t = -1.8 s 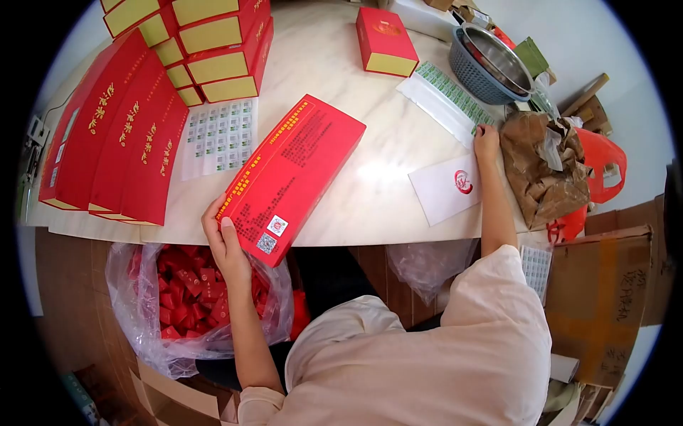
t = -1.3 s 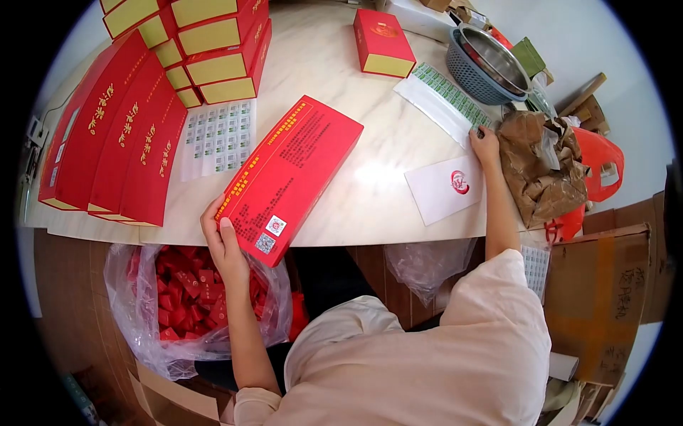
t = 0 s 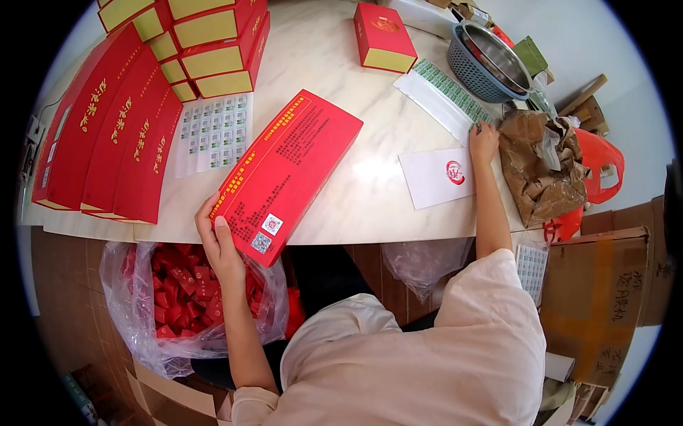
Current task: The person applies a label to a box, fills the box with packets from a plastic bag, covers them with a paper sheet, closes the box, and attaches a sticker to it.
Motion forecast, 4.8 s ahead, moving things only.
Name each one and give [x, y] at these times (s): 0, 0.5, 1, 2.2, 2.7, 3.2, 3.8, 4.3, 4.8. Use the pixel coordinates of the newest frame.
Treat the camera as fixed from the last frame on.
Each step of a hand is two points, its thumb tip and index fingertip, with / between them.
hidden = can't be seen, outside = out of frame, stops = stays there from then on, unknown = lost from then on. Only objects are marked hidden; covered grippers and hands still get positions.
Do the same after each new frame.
right hand: [476, 127]/[478, 123] [475, 127]/[477, 123] [476, 127]/[477, 125] [288, 193]/[292, 184] [286, 199]/[290, 188] stops

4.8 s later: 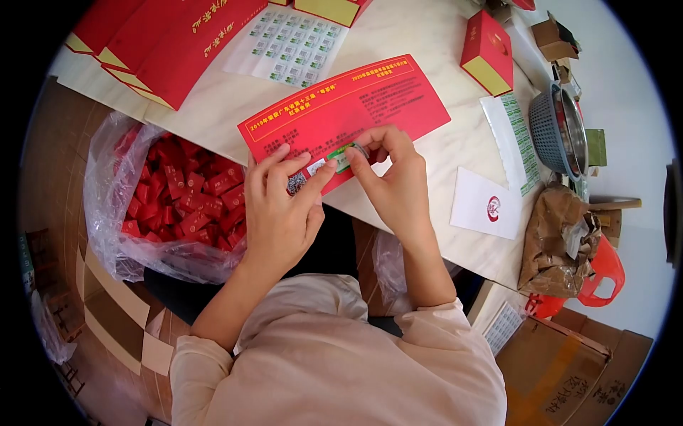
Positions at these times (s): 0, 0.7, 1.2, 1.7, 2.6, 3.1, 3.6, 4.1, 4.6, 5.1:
red gift box with yellow ends: [345, 120] [341, 124] [343, 133] [353, 160] hidden hidden hidden hidden hidden hidden
small green label: [343, 159] [347, 156] [351, 151] [400, 187] hidden hidden hidden hidden hidden hidden
red gift box with yellow ends: [487, 53] [487, 53] [487, 53] [487, 53] [487, 53] [487, 53] [489, 52] [448, 81] [443, 81] [433, 79]
left hand: [306, 196]/[332, 166] [319, 217]/[335, 184] [260, 131]/[252, 109] [323, 246]/[295, 198] unknown
right hand: [352, 154]/[362, 145] [369, 146]/[386, 130] [380, 178]/[407, 145] [391, 244]/[390, 213] unknown

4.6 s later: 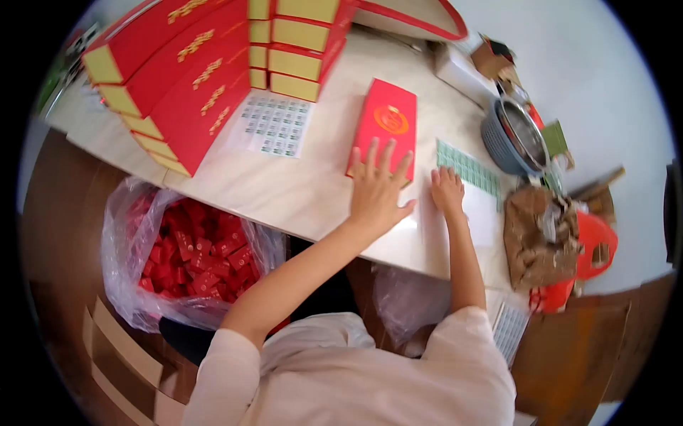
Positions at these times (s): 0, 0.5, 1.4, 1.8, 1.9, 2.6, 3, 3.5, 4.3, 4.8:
red gift box with yellow ends: [384, 130] [384, 130] [326, 222] [330, 200] [324, 193] [284, 185] stops
left hand: [410, 200]/[407, 154] [383, 178]/[371, 157] [251, 177]/[262, 172] [264, 160]/[267, 156] [265, 150]/[270, 151] [188, 257]/[192, 243] [132, 403]/[130, 392] [110, 387]/[110, 377] [177, 350]/[173, 345] [180, 352]/[175, 348]
right hand: [430, 173]/[439, 163] [410, 95]/[421, 92] [399, 216]/[414, 200] [426, 181]/[438, 156] [400, 185]/[416, 160] [340, 235]/[331, 225] [207, 347]/[193, 342] [167, 296]/[166, 294] [176, 290]/[167, 273] [212, 300]/[191, 282]

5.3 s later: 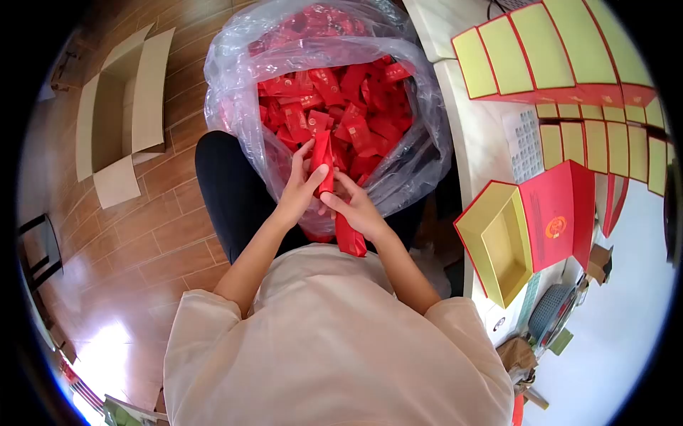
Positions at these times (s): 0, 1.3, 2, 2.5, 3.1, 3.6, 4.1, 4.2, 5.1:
bunch of red packets: [331, 186] [328, 194] [305, 181] [302, 174] [301, 180] [345, 193] [343, 238] [377, 239] [515, 246]
left hand: [321, 164]/[309, 141] [343, 189]/[322, 164] [321, 174]/[298, 157] [311, 167]/[292, 154] [311, 170]/[293, 156] [357, 192]/[336, 156] [352, 236]/[340, 197] [384, 237]/[376, 191] [534, 224]/[522, 204]
right hand: [325, 194]/[324, 170] [353, 151]/[345, 146] [351, 153]/[358, 149] [326, 184]/[328, 172] [367, 163]/[369, 156] [366, 169]/[372, 159] [359, 231]/[359, 200] [391, 233]/[395, 198] [537, 229]/[528, 222]

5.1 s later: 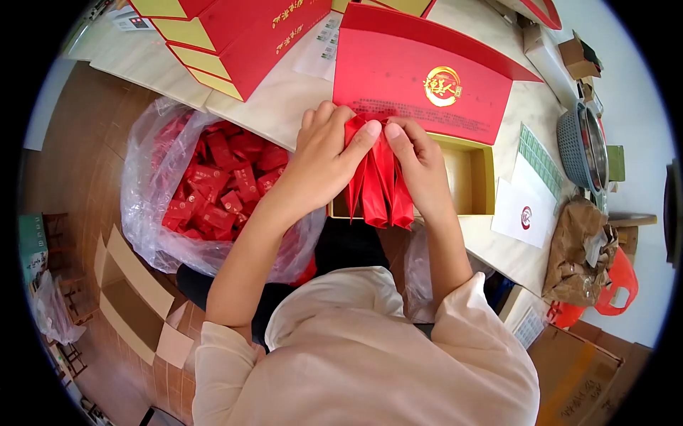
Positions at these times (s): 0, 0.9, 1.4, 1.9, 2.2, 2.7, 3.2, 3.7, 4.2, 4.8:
red gift box with yellow ends: [422, 149] [425, 142] [421, 128] stops
bunch of red packets: [378, 176] [358, 164] [364, 162] stops
bunch of red packets: hidden hidden hidden [254, 216] [236, 244] [232, 275] [239, 263] [237, 259] [234, 252] [226, 255]
left hand: [375, 130]/[353, 123] [362, 204]/[329, 164] [291, 221]/[286, 203] [255, 266]/[258, 259] [236, 252]/[260, 247] [224, 268]/[233, 256] [235, 251]/[238, 245] [232, 246]/[234, 244] [237, 241]/[229, 238] [226, 243]/[220, 243]
right hand: [389, 128]/[384, 129] [362, 159]/[384, 153] [286, 197]/[294, 184] [262, 233]/[259, 200] [253, 250]/[232, 228] [254, 279]/[230, 266] [241, 248]/[243, 245] [260, 201]/[254, 177] [243, 228]/[237, 210] [246, 194]/[253, 178]

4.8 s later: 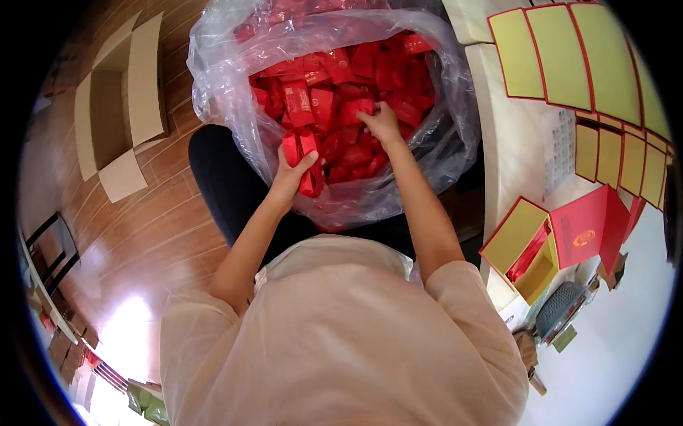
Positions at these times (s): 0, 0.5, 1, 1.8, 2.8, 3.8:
bunch of red packets: [303, 163] [315, 178] [331, 238] [546, 287] [526, 276] [539, 261]
left hand: [316, 152]/[297, 138] [323, 170]/[297, 147] [334, 227]/[319, 198] [563, 281]/[569, 252] [553, 253]/[563, 247] [490, 241]/[498, 201]
right hand: [356, 113]/[372, 103] [342, 180]/[338, 177] [343, 221]/[336, 199] [569, 276]/[567, 256] [554, 256]/[550, 260] [561, 262]/[574, 258]

